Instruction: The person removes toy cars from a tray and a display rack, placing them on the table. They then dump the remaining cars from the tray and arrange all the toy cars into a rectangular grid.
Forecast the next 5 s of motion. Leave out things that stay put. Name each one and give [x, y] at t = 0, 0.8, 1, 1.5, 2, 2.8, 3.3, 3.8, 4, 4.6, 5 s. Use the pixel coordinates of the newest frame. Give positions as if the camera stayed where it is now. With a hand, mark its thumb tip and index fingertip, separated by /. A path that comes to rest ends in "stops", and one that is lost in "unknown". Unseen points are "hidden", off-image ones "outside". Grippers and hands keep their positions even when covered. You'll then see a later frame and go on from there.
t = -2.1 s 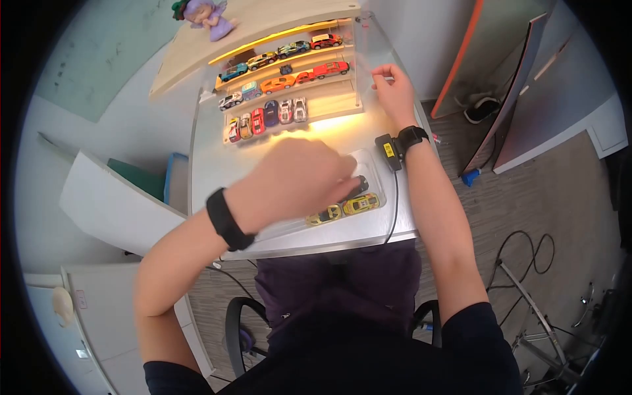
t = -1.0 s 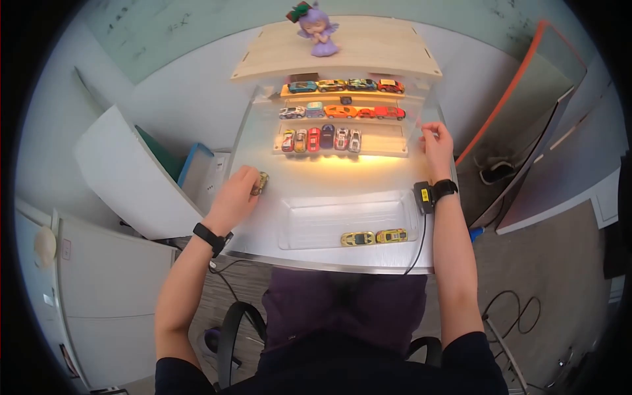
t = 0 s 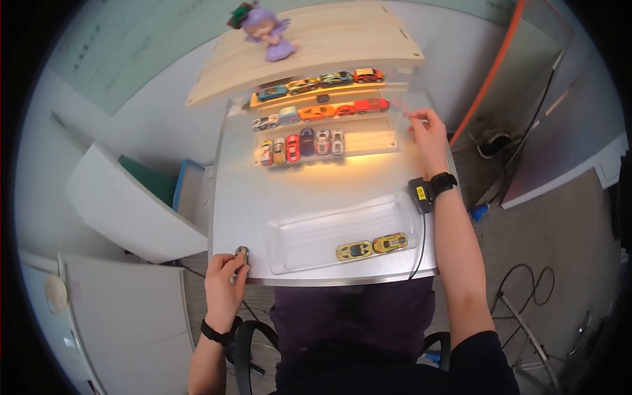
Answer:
olive-gold toy car: [240, 261] [242, 243] [255, 192] [244, 243] [244, 243] [245, 244] [245, 245] [228, 189] [233, 188] [352, 136] [360, 130]
left hand: [244, 267]/[242, 259] [247, 251]/[244, 243] [257, 203]/[254, 197] [248, 251]/[245, 242] [246, 252]/[246, 242] [245, 255]/[244, 243] [246, 256]/[246, 243] [227, 196]/[221, 175] [232, 194]/[224, 172] [354, 144]/[343, 133] [365, 136]/[356, 130]

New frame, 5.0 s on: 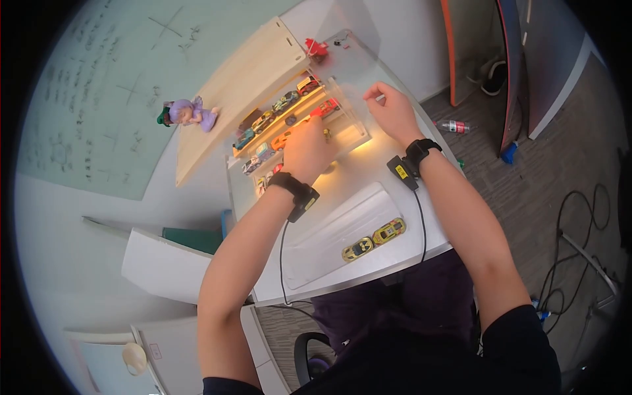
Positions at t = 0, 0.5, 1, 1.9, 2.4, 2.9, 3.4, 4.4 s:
yellow toy car with black windows: [358, 249] [358, 249] [367, 241] [263, 232] [266, 245] [279, 230] [273, 247] [274, 244]
left hand: [330, 140]/[319, 139] [361, 223]/[357, 219] [356, 245]/[357, 236] [262, 241]/[255, 230] [265, 255]/[259, 250] [276, 239]/[270, 241] [269, 268]/[267, 255] [274, 267]/[269, 251]

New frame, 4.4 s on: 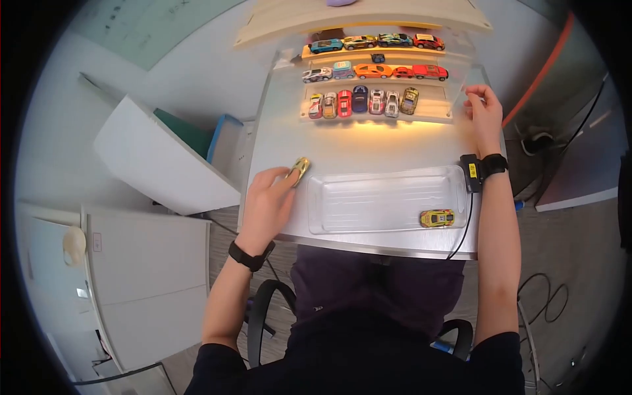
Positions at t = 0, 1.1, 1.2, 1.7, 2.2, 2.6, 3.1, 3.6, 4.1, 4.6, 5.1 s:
yellow toy car with black windows: [298, 171] [322, 118] [369, 111] [429, 105] stops
yellow toy car with red markings: [436, 218] [436, 218] [436, 218] [436, 218] [436, 218] [449, 222] [418, 175] [301, 164] [300, 148] [288, 123] [277, 115]
left hand: [289, 197]/[294, 177] [309, 144]/[318, 121] [352, 133]/[364, 114] [426, 119]/[425, 104] [444, 202]/[450, 189] [435, 222]/[446, 210] [408, 185]/[429, 166] [298, 162]/[293, 153] [303, 162]/[296, 146] [281, 107]/[296, 120] [287, 103]/[292, 112]

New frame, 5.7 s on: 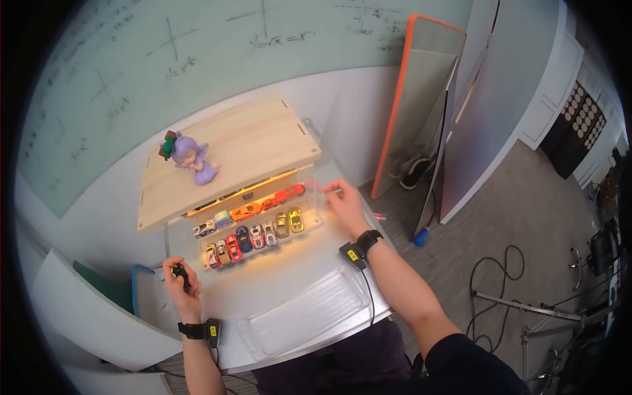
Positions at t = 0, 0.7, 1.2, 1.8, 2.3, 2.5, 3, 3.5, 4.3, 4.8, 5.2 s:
left hand: [177, 271]/[178, 261] [174, 269]/[173, 256] [170, 268]/[170, 257] [166, 268]/[165, 258] [166, 269]/[165, 258] [166, 268]/[166, 256] [170, 271]/[165, 258] [169, 267]/[169, 261] [175, 266]/[179, 264] [168, 268]/[172, 259] [172, 265]/[177, 259]

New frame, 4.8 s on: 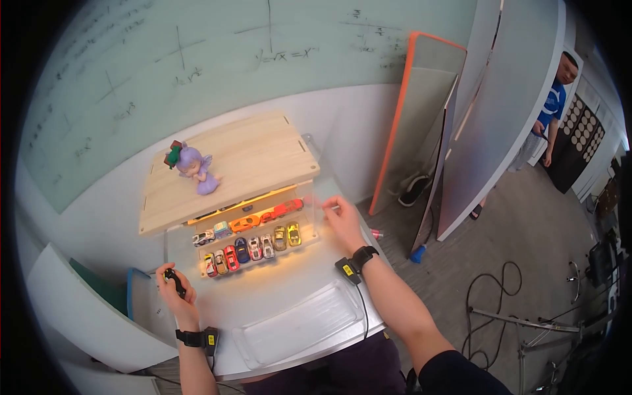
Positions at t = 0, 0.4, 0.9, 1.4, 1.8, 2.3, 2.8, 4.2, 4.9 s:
yellow toy car with red markings: [175, 281] [178, 283] [204, 352] [190, 328] [192, 317] [190, 287] [199, 339] [182, 307] [155, 261]
left hand: [166, 274]/[171, 266] [171, 271]/[176, 266] [205, 367]/[209, 290] [194, 335]/[194, 313] [196, 319]/[188, 311] [190, 285]/[185, 286] [203, 344]/[199, 339] [182, 309]/[180, 311] [161, 268]/[152, 262]

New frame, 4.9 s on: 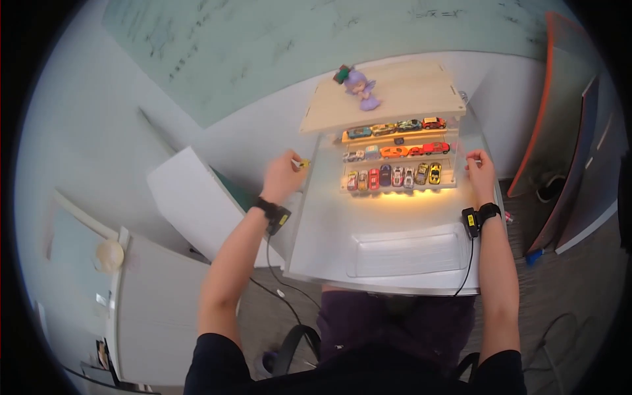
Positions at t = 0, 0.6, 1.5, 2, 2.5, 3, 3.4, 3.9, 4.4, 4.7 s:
yellow toy car with red markings: [301, 164] [327, 175] [291, 241] [388, 210] [330, 214] [329, 214] [378, 211] [433, 208] [452, 210] [440, 201]
left hand: [306, 171]/[298, 165] [328, 175]/[324, 176] [290, 247]/[287, 233] [385, 216]/[395, 205] [326, 220]/[334, 212] [311, 216]/[316, 199] [317, 211]/[323, 202] [397, 203]/[404, 197] [446, 217]/[450, 205] [436, 209]/[441, 198]

